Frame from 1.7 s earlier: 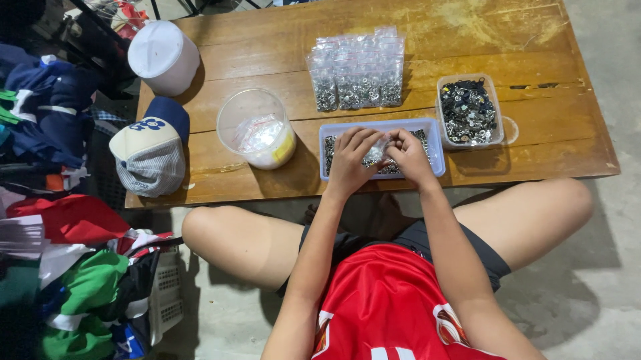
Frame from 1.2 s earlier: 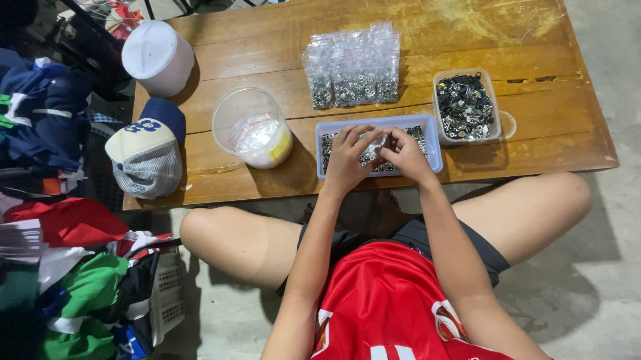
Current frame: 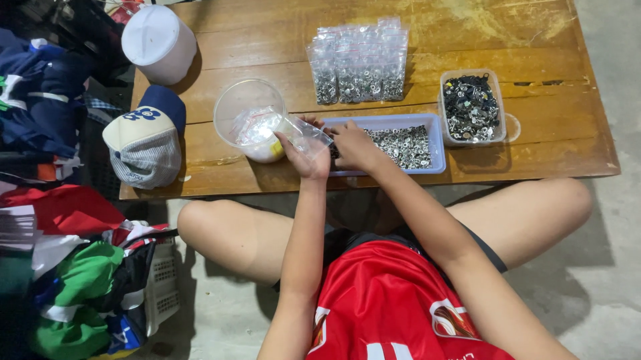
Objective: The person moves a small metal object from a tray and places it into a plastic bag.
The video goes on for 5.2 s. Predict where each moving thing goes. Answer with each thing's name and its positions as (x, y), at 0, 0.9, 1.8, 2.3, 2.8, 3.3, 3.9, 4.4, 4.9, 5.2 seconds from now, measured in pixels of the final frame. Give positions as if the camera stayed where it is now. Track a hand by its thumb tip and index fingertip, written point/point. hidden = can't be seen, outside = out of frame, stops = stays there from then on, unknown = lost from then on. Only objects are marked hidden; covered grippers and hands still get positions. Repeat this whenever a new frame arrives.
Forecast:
small clear plastic zip bag: (303, 137) (317, 135) (370, 142) (372, 141) (371, 138) (326, 131) (333, 126) (333, 123) stops
left hand: (276, 132)/(301, 115) (286, 130)/(308, 115) (388, 147)/(370, 124) (387, 147)/(371, 124) (385, 144)/(370, 124) (297, 119)/(324, 104) (348, 140)/(331, 101) (346, 131)/(336, 106) (344, 121)/(338, 103) (340, 118)/(337, 103)
right hand: (337, 160)/(334, 144) (390, 132)/(381, 127) (396, 114)/(387, 111) (390, 126)/(378, 121) (381, 123)/(372, 119) (375, 148)/(374, 146) (376, 147)/(374, 146) (370, 156)/(370, 138) (371, 158)/(369, 144) (377, 152)/(371, 146)

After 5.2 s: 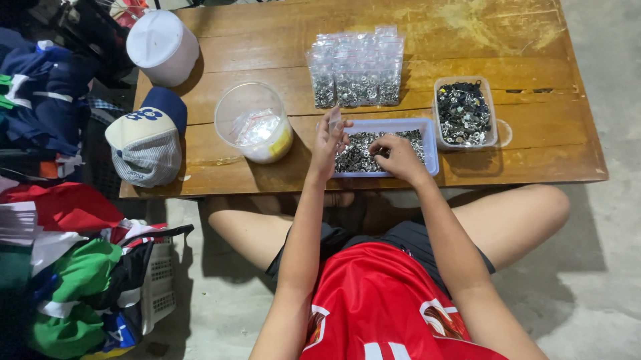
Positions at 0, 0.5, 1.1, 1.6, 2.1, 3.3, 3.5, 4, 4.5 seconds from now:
small clear plastic zip bag: (335, 123) (336, 124) (343, 125) (345, 129) (347, 130) (371, 147) stops
pinch of small metal fasteners: hidden hidden hidden hidden (372, 157) (396, 125) (392, 125) (378, 129) (372, 127)
left hand: (340, 123)/(337, 108) (336, 122)/(337, 108) (340, 122)/(347, 112) (350, 125)/(351, 113) (358, 130)/(353, 115) (382, 150)/(371, 131) stops
right hand: (376, 157)/(370, 150) (382, 151)/(373, 146) (380, 147)/(374, 143) (369, 156)/(372, 159) (369, 157)/(371, 158) (398, 113)/(398, 106) (394, 108)/(391, 104) (379, 114)/(378, 110) (377, 117)/(374, 114)

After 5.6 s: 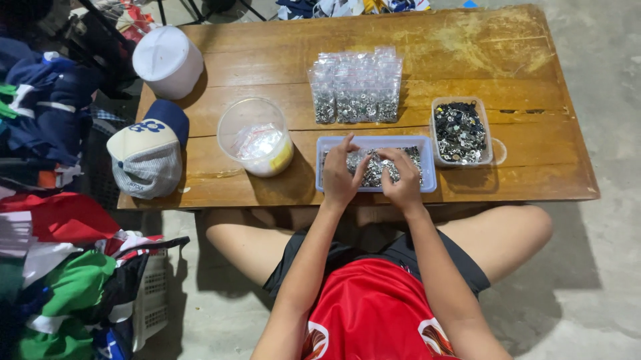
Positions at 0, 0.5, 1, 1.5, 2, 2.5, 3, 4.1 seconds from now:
small clear plastic zip bag: (362, 160) (351, 160) (350, 157) (363, 156) (367, 154) (370, 154) (372, 155) (384, 158)
left hand: (369, 156)/(352, 134) (366, 153)/(340, 139) (349, 164)/(340, 135) (364, 152)/(360, 136) (368, 145)/(362, 137) (371, 148)/(367, 138) (369, 147)/(366, 148) (380, 152)/(381, 154)
right hand: (385, 166)/(375, 153) (387, 157)/(384, 149) (384, 158)/(384, 151) (371, 172)/(369, 154) (375, 170)/(371, 160) (372, 167)/(369, 163) (374, 162)/(373, 159) (391, 166)/(382, 164)

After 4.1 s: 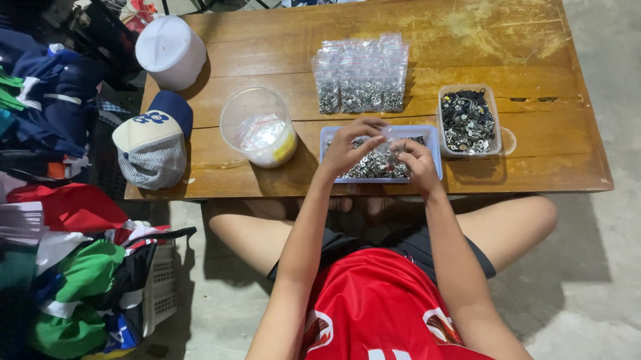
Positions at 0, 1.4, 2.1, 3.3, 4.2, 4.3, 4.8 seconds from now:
small clear plastic zip bag: (389, 146) (397, 155) (388, 147) (344, 136) (352, 134) (353, 135) (358, 136)
left hand: (384, 139)/(385, 141) (379, 161)/(407, 135) (382, 130)/(402, 123) (323, 125)/(346, 109) (364, 134)/(363, 115) (366, 134)/(362, 115) (372, 138)/(365, 117)
right hand: (395, 154)/(387, 152) (384, 171)/(387, 165) (382, 168)/(379, 158) (378, 159)/(378, 143) (378, 157)/(373, 146) (382, 151)/(380, 140) (396, 136)/(394, 137)

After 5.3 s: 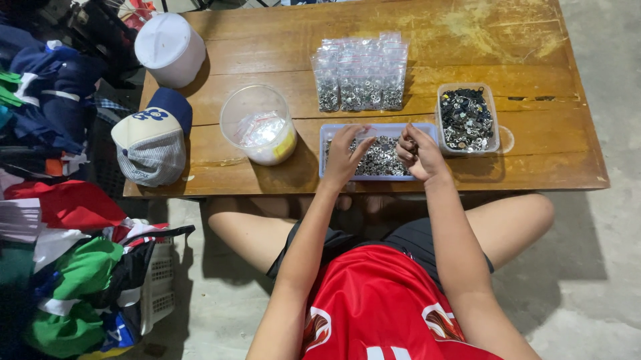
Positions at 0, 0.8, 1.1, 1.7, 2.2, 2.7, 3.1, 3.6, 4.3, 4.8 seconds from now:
small clear plastic zip bag: (361, 140) (375, 145) (376, 147) (378, 147) (377, 147) (376, 146) (364, 145) (380, 129) (369, 130) (368, 129)
pinch of small metal fasteners: (409, 143) (413, 137) (412, 118) (390, 124) hidden hidden hidden hidden hidden hidden
left hand: (374, 139)/(372, 127) (387, 153)/(376, 128) (387, 155)/(379, 130) (387, 157)/(380, 133) (385, 156)/(379, 132) (385, 154)/(377, 135) (375, 142)/(359, 139) (370, 135)/(360, 124) (378, 143)/(370, 137) (376, 146)/(373, 129)
right hand: (408, 122)/(404, 135) (416, 115)/(410, 123) (423, 92)/(411, 103) (396, 96)/(386, 110) (387, 105)/(378, 117) (384, 111)/(371, 118) (380, 152)/(372, 126) (377, 145)/(377, 125) (374, 153)/(370, 136) (374, 152)/(375, 139)

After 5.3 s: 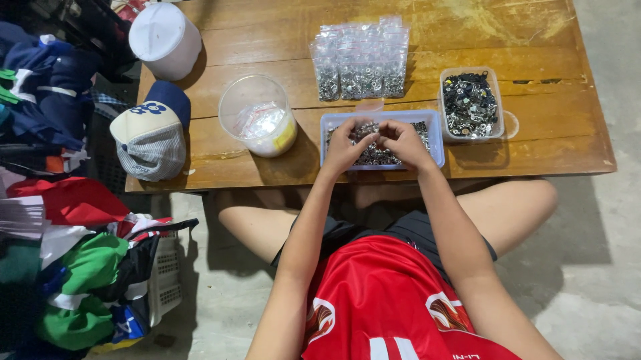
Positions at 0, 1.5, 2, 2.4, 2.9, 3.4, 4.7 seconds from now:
small clear plastic zip bag: (367, 120) (348, 116) (353, 119) (364, 125) (368, 130) (369, 133) (340, 122)
left hand: (378, 134)/(373, 119) (339, 113)/(353, 102) (359, 116)/(362, 101) (379, 131)/(367, 108) (378, 131)/(369, 116) (376, 137)/(371, 120) (349, 117)/(351, 103)
right hand: (375, 140)/(372, 132) (362, 152)/(363, 148) (370, 141)/(368, 134) (377, 129)/(377, 124) (384, 127)/(384, 118) (387, 131)/(375, 126) (385, 127)/(378, 121)

